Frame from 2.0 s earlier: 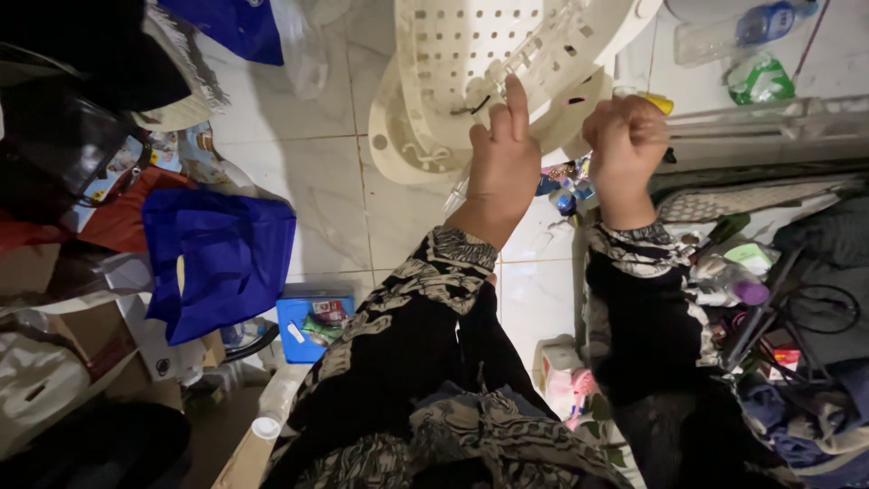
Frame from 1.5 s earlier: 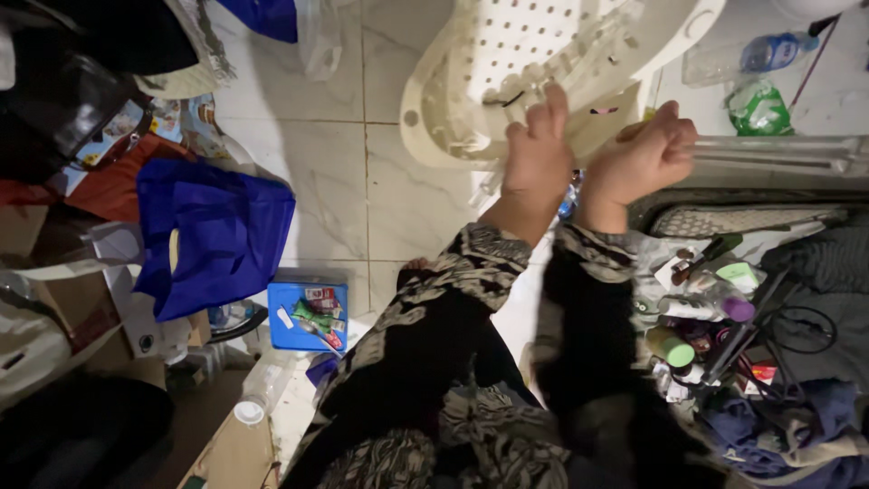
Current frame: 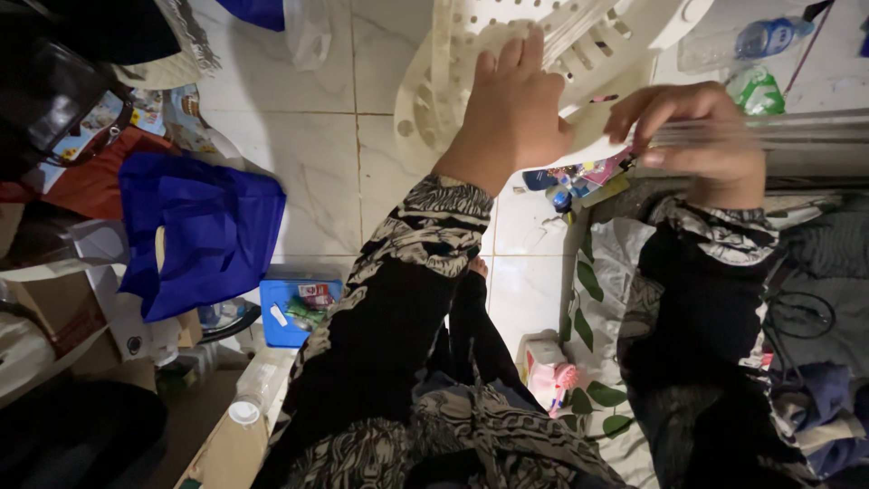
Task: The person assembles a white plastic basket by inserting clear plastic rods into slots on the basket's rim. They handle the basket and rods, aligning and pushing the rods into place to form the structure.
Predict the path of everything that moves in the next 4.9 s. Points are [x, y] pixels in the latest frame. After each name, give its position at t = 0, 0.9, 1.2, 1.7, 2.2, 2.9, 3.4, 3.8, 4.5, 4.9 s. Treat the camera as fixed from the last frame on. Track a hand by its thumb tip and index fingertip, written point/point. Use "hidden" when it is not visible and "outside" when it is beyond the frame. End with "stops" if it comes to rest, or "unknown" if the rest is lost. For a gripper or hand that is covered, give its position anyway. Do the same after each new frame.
white perforated plastic basket rack: [543, 61] [546, 74] [564, 73] [590, 75] [546, 68] [567, 52] [573, 41] [573, 41] [573, 41] [565, 42]
clear plastic rod: [767, 133] [740, 152] [727, 184] [743, 200] [748, 160] [755, 91] [762, 56] outside outside outside
left hand: [558, 127]/[548, 93] [590, 169]/[573, 162] [596, 192]/[570, 181] [603, 196]/[590, 184] [592, 182]/[585, 170] [568, 166]/[573, 149] [499, 114]/[508, 69] [526, 60]/[517, 14] [570, 158]/[569, 101] [573, 192]/[580, 153]
right hand: [645, 164]/[645, 154] [679, 113]/[668, 151] [652, 163]/[655, 170] [696, 159]/[684, 181] [763, 175]/[738, 187] [683, 111]/[664, 141] [646, 100]/[636, 94] [560, 46]/[571, 33] [792, 7]/outside [698, 30]/[682, 34]

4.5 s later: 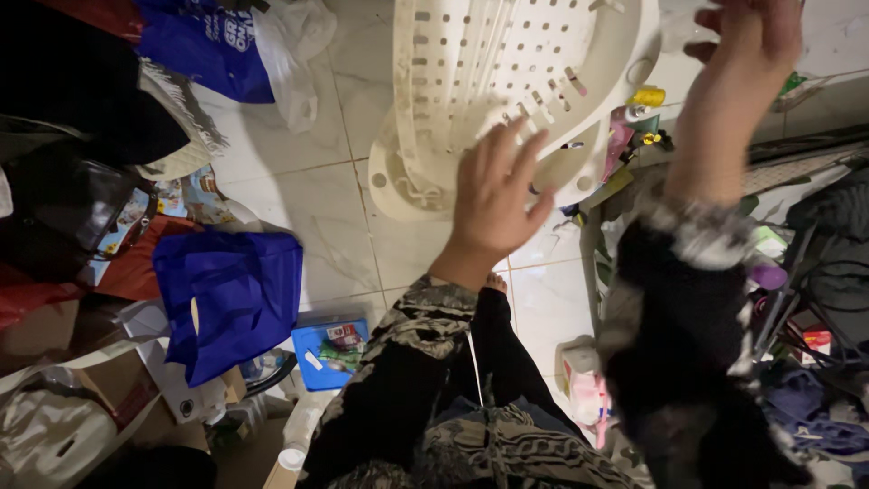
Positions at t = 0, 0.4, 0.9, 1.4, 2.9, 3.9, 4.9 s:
white perforated plastic basket rack: [509, 84] [512, 82] [486, 78] [470, 85] [415, 119] [398, 115] [422, 102]
clear plastic rod: hidden hidden hidden hidden [704, 99] [711, 113] [741, 141]
left hand: [545, 183]/[532, 131] [555, 214]/[554, 176] [488, 203]/[493, 191] [360, 184]/[384, 171] [292, 173]/[277, 126] [520, 226]/[523, 207] [535, 199]/[551, 176]
right hand: [741, 0]/outside [656, 33]/[644, 38] [582, 103]/[577, 94] [503, 187]/[504, 171] [556, 143]/[551, 132] [587, 91]/[585, 123] [650, 109]/[627, 117]

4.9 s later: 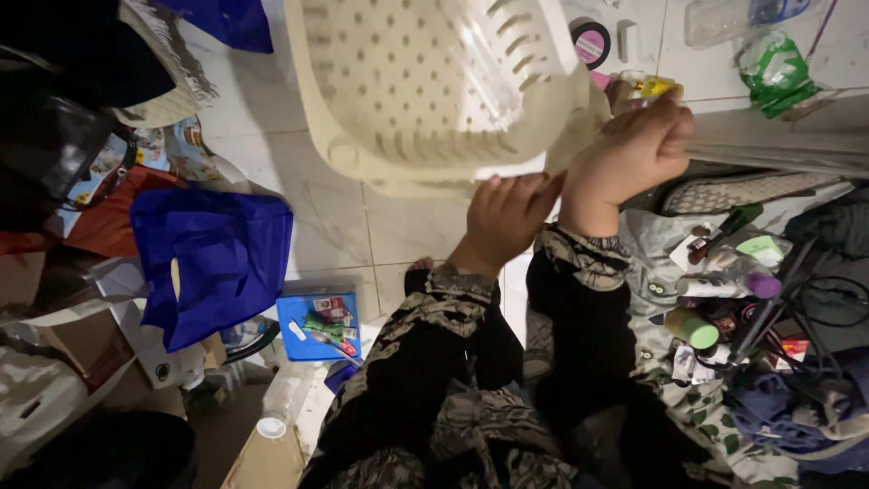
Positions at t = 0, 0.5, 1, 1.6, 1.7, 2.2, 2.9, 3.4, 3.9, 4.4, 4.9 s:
white perforated plastic basket rack: [434, 75] [437, 74] [424, 80] [448, 75] [450, 73] [465, 68] [470, 74] [482, 78] [473, 85] [475, 89] [493, 85]
clear plastic rod: [760, 140] [753, 135] [751, 130] [753, 156] [753, 160] [742, 157] [734, 127] [722, 164] [727, 163] [719, 185] [720, 213]
left hand: [543, 189]/[562, 165] [547, 188]/[565, 165] [572, 175]/[578, 145] [583, 180]/[584, 148] [580, 182]/[583, 148] [575, 180]/[584, 149] [577, 169]/[583, 137] [573, 189]/[576, 155] [569, 185]/[570, 152] [579, 191]/[543, 168] [552, 204]/[528, 172]
right hand: [668, 100]/[644, 107] [636, 111]/[642, 113] [616, 98]/[620, 140] [638, 120]/[633, 123] [636, 141]/[629, 138] [608, 155]/[617, 163] [669, 81]/[653, 122] [604, 172]/[614, 172] [627, 120]/[635, 162] [613, 154]/[612, 153] [578, 168]/[604, 180]

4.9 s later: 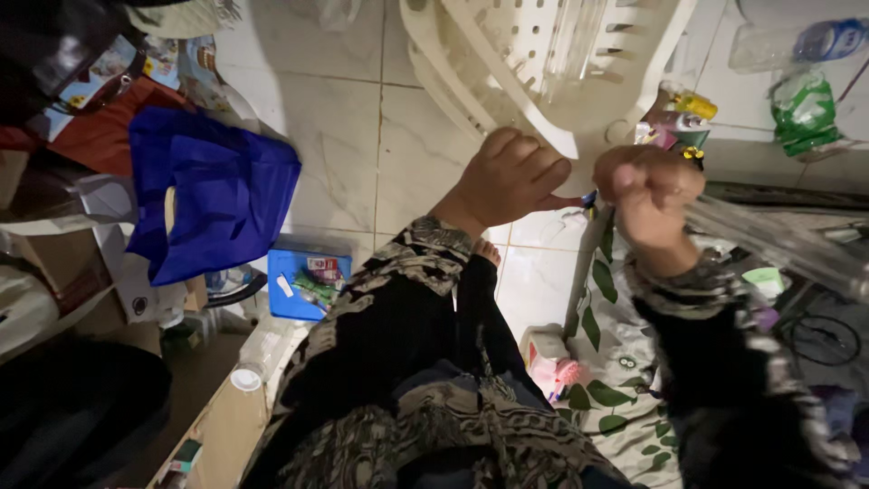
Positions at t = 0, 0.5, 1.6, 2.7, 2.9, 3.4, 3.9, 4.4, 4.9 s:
white perforated plastic basket rack: [546, 61] [533, 65] [542, 66] [565, 9] [555, 2] [530, 3] [518, 14] [514, 17] [512, 20]
clear plastic rod: [760, 238] [754, 187] [751, 198] [590, 252] [611, 238] [608, 221] [582, 210] [584, 213] [560, 210]
left hand: [581, 199]/[564, 162] [577, 160]/[567, 149] [600, 173]/[558, 154] [546, 167]/[547, 143] [544, 188]/[527, 143] [644, 186]/[650, 141] [633, 155]/[593, 164] [632, 124]/[605, 151] [595, 114]/[574, 154]
right hand: [622, 167]/[644, 184] [688, 118]/[646, 155] [638, 135]/[641, 156] [534, 181]/[579, 190] [589, 203]/[621, 160] [610, 66]/[604, 67] [583, 59]/[581, 67] [581, 59]/[576, 60] [571, 65]/[568, 69]

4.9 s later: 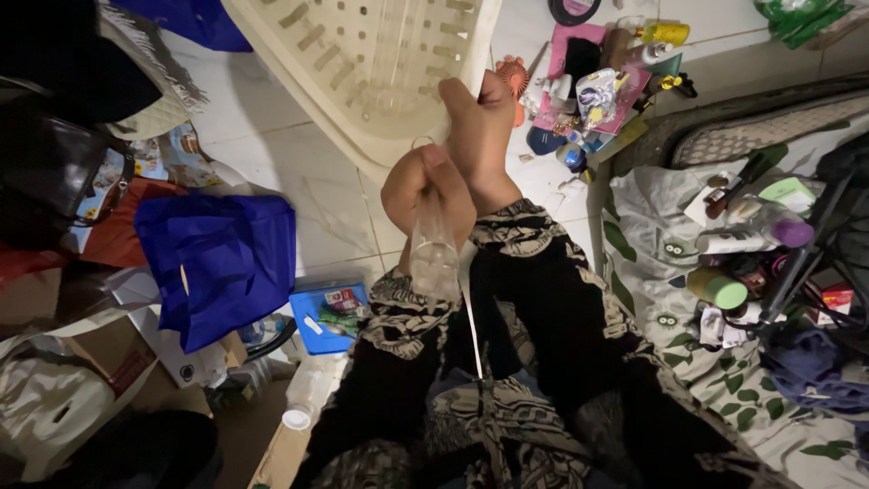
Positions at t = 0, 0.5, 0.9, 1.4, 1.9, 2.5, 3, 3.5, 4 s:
white perforated plastic basket rack: [373, 61] [388, 60] [393, 67] [398, 68] [379, 56] [383, 3] [364, 16] [353, 11] [353, 6]
clear plastic rod: [433, 238] [426, 246] [423, 246] [415, 252] [434, 252] [439, 248] [439, 260] [376, 271] [363, 273]
left hand: [433, 142]/[438, 179] [447, 155]/[437, 176] [444, 143]/[439, 170] [445, 151]/[435, 179] [475, 175]/[446, 188] [438, 149]/[443, 163] [429, 146]/[435, 167] [417, 157]/[425, 174] [421, 158]/[427, 176]
right hand: [447, 82]/[447, 86] [453, 81]/[454, 84] [454, 81]/[451, 80] [456, 87]/[453, 83] [445, 87]/[446, 90] [448, 99]/[444, 86] [443, 97]/[433, 84] [432, 103]/[434, 90] [432, 101]/[434, 90]

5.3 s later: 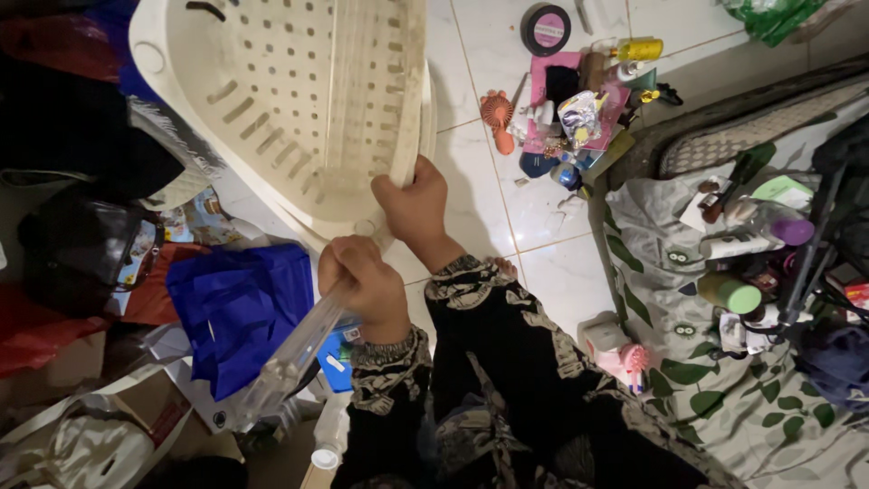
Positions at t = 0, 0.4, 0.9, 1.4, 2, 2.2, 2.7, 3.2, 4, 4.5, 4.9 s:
white perforated plastic basket rack: [299, 102] [289, 102] [300, 102] [303, 116] [317, 115] [316, 116] [320, 124] [333, 129] [295, 176] stops
clear plastic rod: [306, 340] [312, 350] [302, 348] [311, 359] [293, 342] [296, 352] [314, 362] [210, 394] [213, 264] [374, 124] [526, 73]
left hand: [340, 237]/[365, 256] [351, 244]/[370, 266] [355, 245]/[365, 260] [343, 252]/[362, 268] [335, 246]/[355, 265] [329, 249]/[355, 266] [384, 263]/[366, 285] [298, 272]/[316, 284] [345, 224]/[333, 249] [402, 240]/[373, 198] [405, 244]/[347, 190]
right hand: [380, 175]/[382, 165] [380, 179]/[382, 169] [379, 181]/[382, 171] [380, 185]/[381, 173] [381, 183]/[386, 176] [382, 183]/[386, 176] [384, 186]/[388, 180] [383, 185]/[388, 175] [426, 172]/[473, 155] [385, 226]/[373, 188] [452, 129]/[483, 105]

